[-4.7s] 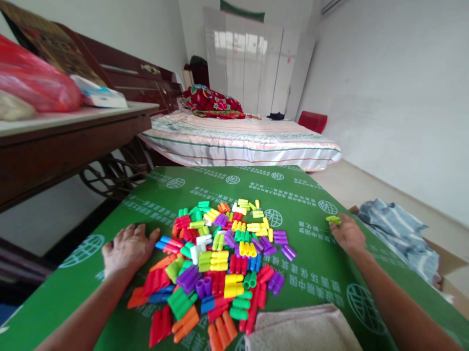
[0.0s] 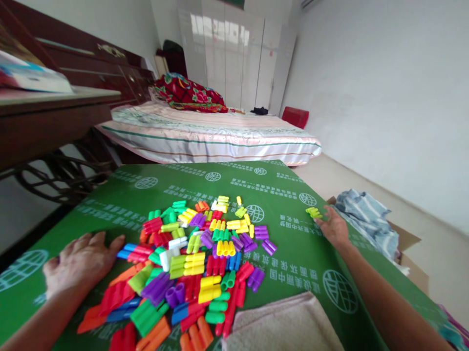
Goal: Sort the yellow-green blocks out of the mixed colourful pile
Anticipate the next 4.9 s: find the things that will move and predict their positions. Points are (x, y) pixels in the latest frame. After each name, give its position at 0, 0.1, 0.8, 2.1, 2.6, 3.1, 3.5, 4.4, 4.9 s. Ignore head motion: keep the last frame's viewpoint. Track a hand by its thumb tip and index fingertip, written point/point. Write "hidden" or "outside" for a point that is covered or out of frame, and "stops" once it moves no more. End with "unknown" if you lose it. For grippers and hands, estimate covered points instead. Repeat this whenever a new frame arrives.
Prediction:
yellow-green tube block: (240, 212) (240, 212) (240, 213) (321, 221) (321, 220) (321, 221) (323, 229) stops
yellow-green three-tube block: (177, 266) (177, 266) (177, 266) (177, 266) (177, 266) (177, 266) (177, 266) (184, 280) (216, 283)
right hand: (316, 218)/(323, 208) (312, 219)/(313, 212) (240, 218)/(239, 211) (321, 223)/(324, 212) (320, 222)/(325, 211) (321, 222)/(327, 213) (285, 229)/(284, 223) (183, 285)/(171, 281) (219, 279)/(207, 281)

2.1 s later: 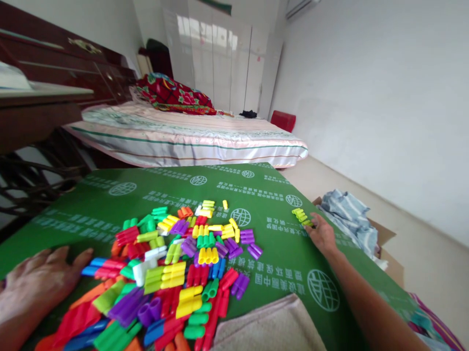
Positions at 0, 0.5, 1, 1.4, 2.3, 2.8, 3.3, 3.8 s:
yellow-green three-tube block: (153, 280) (153, 280) (153, 280) (153, 280) (158, 298) (193, 300) (194, 295) hidden
right hand: (307, 225)/(310, 214) (306, 224)/(310, 213) (307, 224)/(313, 214) (272, 233)/(271, 227) (159, 303)/(145, 299) (200, 292)/(186, 296) (194, 292)/(185, 294) (209, 314)/(205, 317)

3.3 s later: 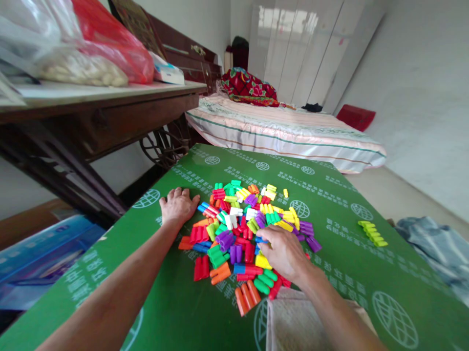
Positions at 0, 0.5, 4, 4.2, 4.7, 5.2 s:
yellow-green three-tube block: (265, 245) hidden (373, 221) (371, 226) stops
yellow-green two-tube block: (253, 226) (253, 226) (253, 226) (253, 226) (251, 227) (262, 234)
right hand: (263, 243)/(256, 242) (275, 263)/(270, 264) (358, 215)/(355, 212) (319, 217)/(315, 213) (256, 229)/(250, 228) (265, 238)/(255, 235)

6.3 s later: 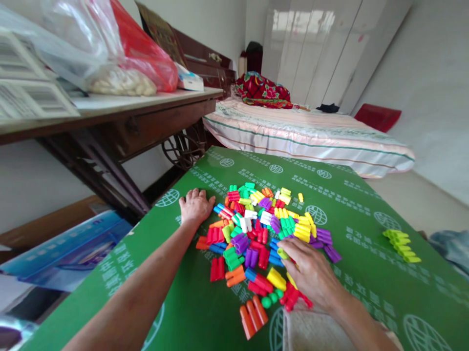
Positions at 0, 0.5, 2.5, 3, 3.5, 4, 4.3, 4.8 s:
yellow-green two-tube block: (283, 253) (299, 244) (419, 257) (421, 257) (421, 260) (422, 264) stops
right hand: (286, 256)/(274, 247) (304, 251)/(290, 237) (415, 261)/(420, 250) (414, 260)/(420, 250) (392, 255)/(391, 246) (314, 250)/(303, 243) (295, 234)/(290, 233) (301, 197)/(296, 192)

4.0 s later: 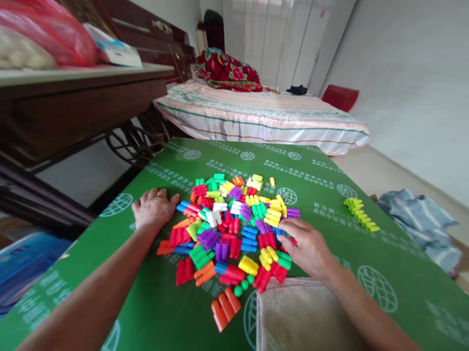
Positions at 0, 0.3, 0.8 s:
right hand: (282, 234)/(272, 229) (264, 222)/(260, 222) (271, 184)/(267, 179)

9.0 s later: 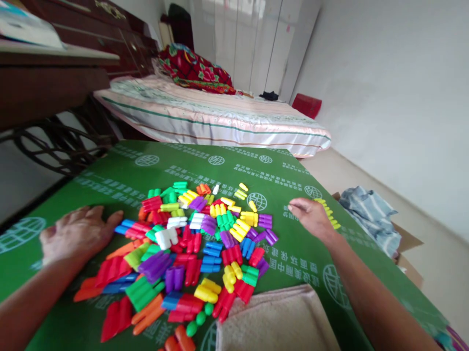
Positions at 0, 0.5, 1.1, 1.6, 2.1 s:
left hand: (114, 209)/(100, 211) (116, 214)/(100, 214) (113, 219)/(103, 218) stops
right hand: (289, 206)/(286, 206) (234, 207)/(228, 210) (188, 222)/(183, 224) (182, 219)/(181, 222) (165, 236)/(168, 238)

